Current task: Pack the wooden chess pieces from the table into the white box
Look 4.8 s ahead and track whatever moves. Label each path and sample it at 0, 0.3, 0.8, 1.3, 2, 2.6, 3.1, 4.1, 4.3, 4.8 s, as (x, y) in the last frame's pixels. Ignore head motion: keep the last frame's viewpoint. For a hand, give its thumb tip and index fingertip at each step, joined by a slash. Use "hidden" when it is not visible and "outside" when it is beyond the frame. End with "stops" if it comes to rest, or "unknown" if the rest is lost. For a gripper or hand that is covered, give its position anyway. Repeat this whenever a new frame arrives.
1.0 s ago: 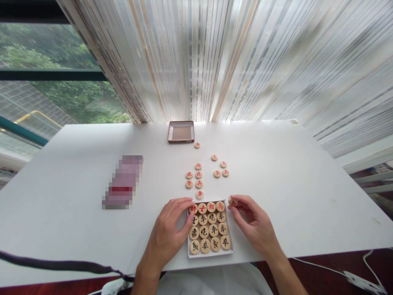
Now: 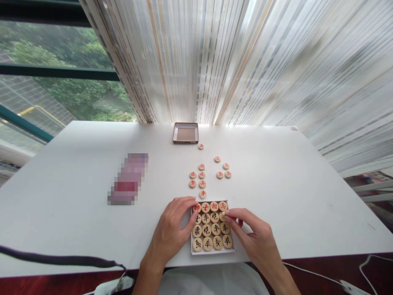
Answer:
round wooden chess piece with red character: (201, 147) (201, 147) (201, 147) (201, 147) (201, 147) (204, 150) (231, 205) (221, 229) stops
left hand: (195, 212)/(199, 204) (195, 212)/(199, 204) (195, 212)/(199, 204) (195, 212)/(199, 204) (194, 212)/(197, 204) (193, 211)/(197, 203) (190, 213)/(196, 208) (217, 229)/(219, 224) (220, 237)/(221, 222) (219, 237)/(218, 226)
right hand: (230, 220)/(225, 217) (227, 219)/(223, 218) (230, 219)/(225, 216) (227, 221)/(224, 218) (211, 159)/(209, 157) (203, 153)/(204, 151) (233, 213)/(230, 204) (227, 238)/(225, 229) stops

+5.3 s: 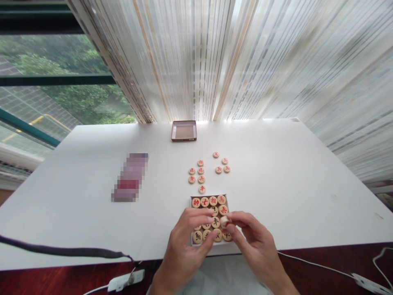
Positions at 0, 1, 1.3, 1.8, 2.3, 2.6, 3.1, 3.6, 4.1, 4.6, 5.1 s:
round wooden chess piece with red character: (225, 221) (237, 206) (237, 208) (234, 214) (234, 216) (233, 219) (225, 221) stops
left hand: (212, 231)/(212, 221) (192, 212)/(196, 203) stops
right hand: (229, 226)/(226, 217) (240, 212)/(238, 205) (238, 215)/(237, 203) (237, 218)/(236, 215) (239, 222)/(238, 219) (236, 223)/(234, 221) (228, 223)/(225, 221) (227, 222)/(225, 222) (234, 221)/(230, 218) (231, 223)/(228, 220) (235, 220)/(231, 219)

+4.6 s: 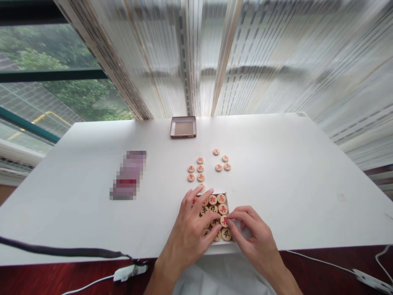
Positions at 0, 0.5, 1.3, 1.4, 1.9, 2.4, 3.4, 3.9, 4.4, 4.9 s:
round wooden chess piece with red character: (219, 168) (219, 168) (219, 168) (219, 168) (220, 165) (189, 190) (199, 203) (223, 222) stops
left hand: (219, 222)/(222, 218) (212, 218)/(216, 215) (222, 166)/(225, 161) (222, 166)/(224, 162) (220, 167)/(224, 164) (191, 196)/(191, 187) (199, 211)/(200, 196) (224, 232)/(225, 218) (222, 231)/(222, 217) (222, 231)/(226, 214)
right hand: (231, 222)/(227, 219) (235, 220)/(231, 219) (250, 206)/(246, 203) (252, 205)/(248, 204) (253, 205)/(248, 204) (251, 206)/(247, 204) (248, 209)/(244, 207) (228, 225)/(225, 219) (230, 229)/(228, 220) (229, 230)/(228, 218)

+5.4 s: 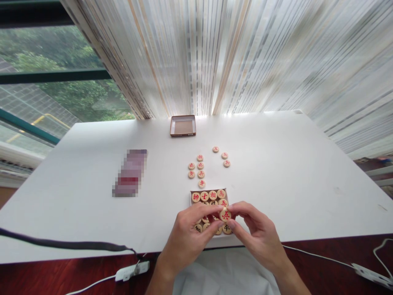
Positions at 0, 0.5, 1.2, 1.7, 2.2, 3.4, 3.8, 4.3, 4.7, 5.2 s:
round wooden chess piece with red character: (225, 215) (236, 214) (236, 213) (232, 225) (227, 228) stops
left hand: (221, 223)/(224, 209) (203, 211)/(207, 207) (189, 206)/(192, 197) (189, 205)/(192, 194) (189, 205)/(192, 193) (221, 225)/(226, 227) (221, 225)/(226, 227) (190, 206)/(195, 203) (186, 204)/(190, 197) (188, 203)/(190, 194)
right hand: (230, 221)/(228, 211) (237, 215)/(235, 205) (240, 216)/(238, 208) (234, 228)/(232, 226) (229, 228)/(229, 232) (236, 226)/(231, 219) (235, 225)/(230, 218) (235, 227)/(225, 219) (235, 224)/(226, 218) (233, 169)/(234, 166)

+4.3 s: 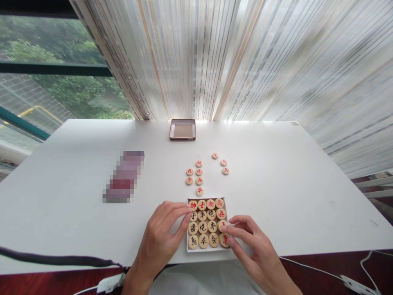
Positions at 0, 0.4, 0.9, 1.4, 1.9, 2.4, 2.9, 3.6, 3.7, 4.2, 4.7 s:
round wooden chess piece with red character: (225, 171) (225, 171) (225, 171) (226, 171) (228, 209) (226, 222) (224, 222) (224, 222) (224, 223) (223, 223) (218, 227)
left hand: (187, 215)/(193, 212) (182, 213)/(187, 205) (184, 212)/(187, 202) (184, 211)/(187, 202) (183, 216)/(187, 211) (227, 229)/(228, 217) (223, 220)/(226, 214) (224, 231)/(225, 211) (224, 231)/(226, 212) (223, 231)/(228, 216) (218, 229)/(214, 229)
right hand: (233, 239)/(223, 230) (232, 236)/(224, 230) (232, 177)/(233, 174) (227, 173)/(228, 171) (229, 215)/(231, 205) (231, 230)/(235, 223) (229, 231)/(231, 222) (228, 231)/(228, 219) (229, 230)/(228, 218) (230, 230)/(228, 221) (233, 227)/(229, 218)

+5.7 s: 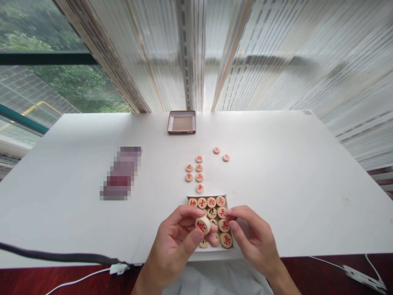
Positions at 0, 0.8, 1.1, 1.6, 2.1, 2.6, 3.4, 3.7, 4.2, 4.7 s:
round wooden chess piece with red character: (203, 225) (201, 225) (210, 235) (214, 238) stops
left hand: (202, 227)/(202, 218) (199, 229)/(201, 225) (207, 237)/(215, 240) (210, 234)/(214, 238) (211, 239)/(217, 243) (210, 240)/(217, 243) (192, 206)/(195, 201) (191, 204)/(195, 201) (189, 206)/(193, 202) (183, 204)/(191, 200)
right hand: (232, 223)/(227, 214) (232, 222)/(227, 214) (232, 220)/(227, 215) (232, 222)/(228, 216) (232, 222)/(227, 216) (230, 219)/(222, 213) (230, 215)/(223, 210) (232, 215)/(226, 210) (233, 197)/(228, 194) (219, 175)/(198, 178)

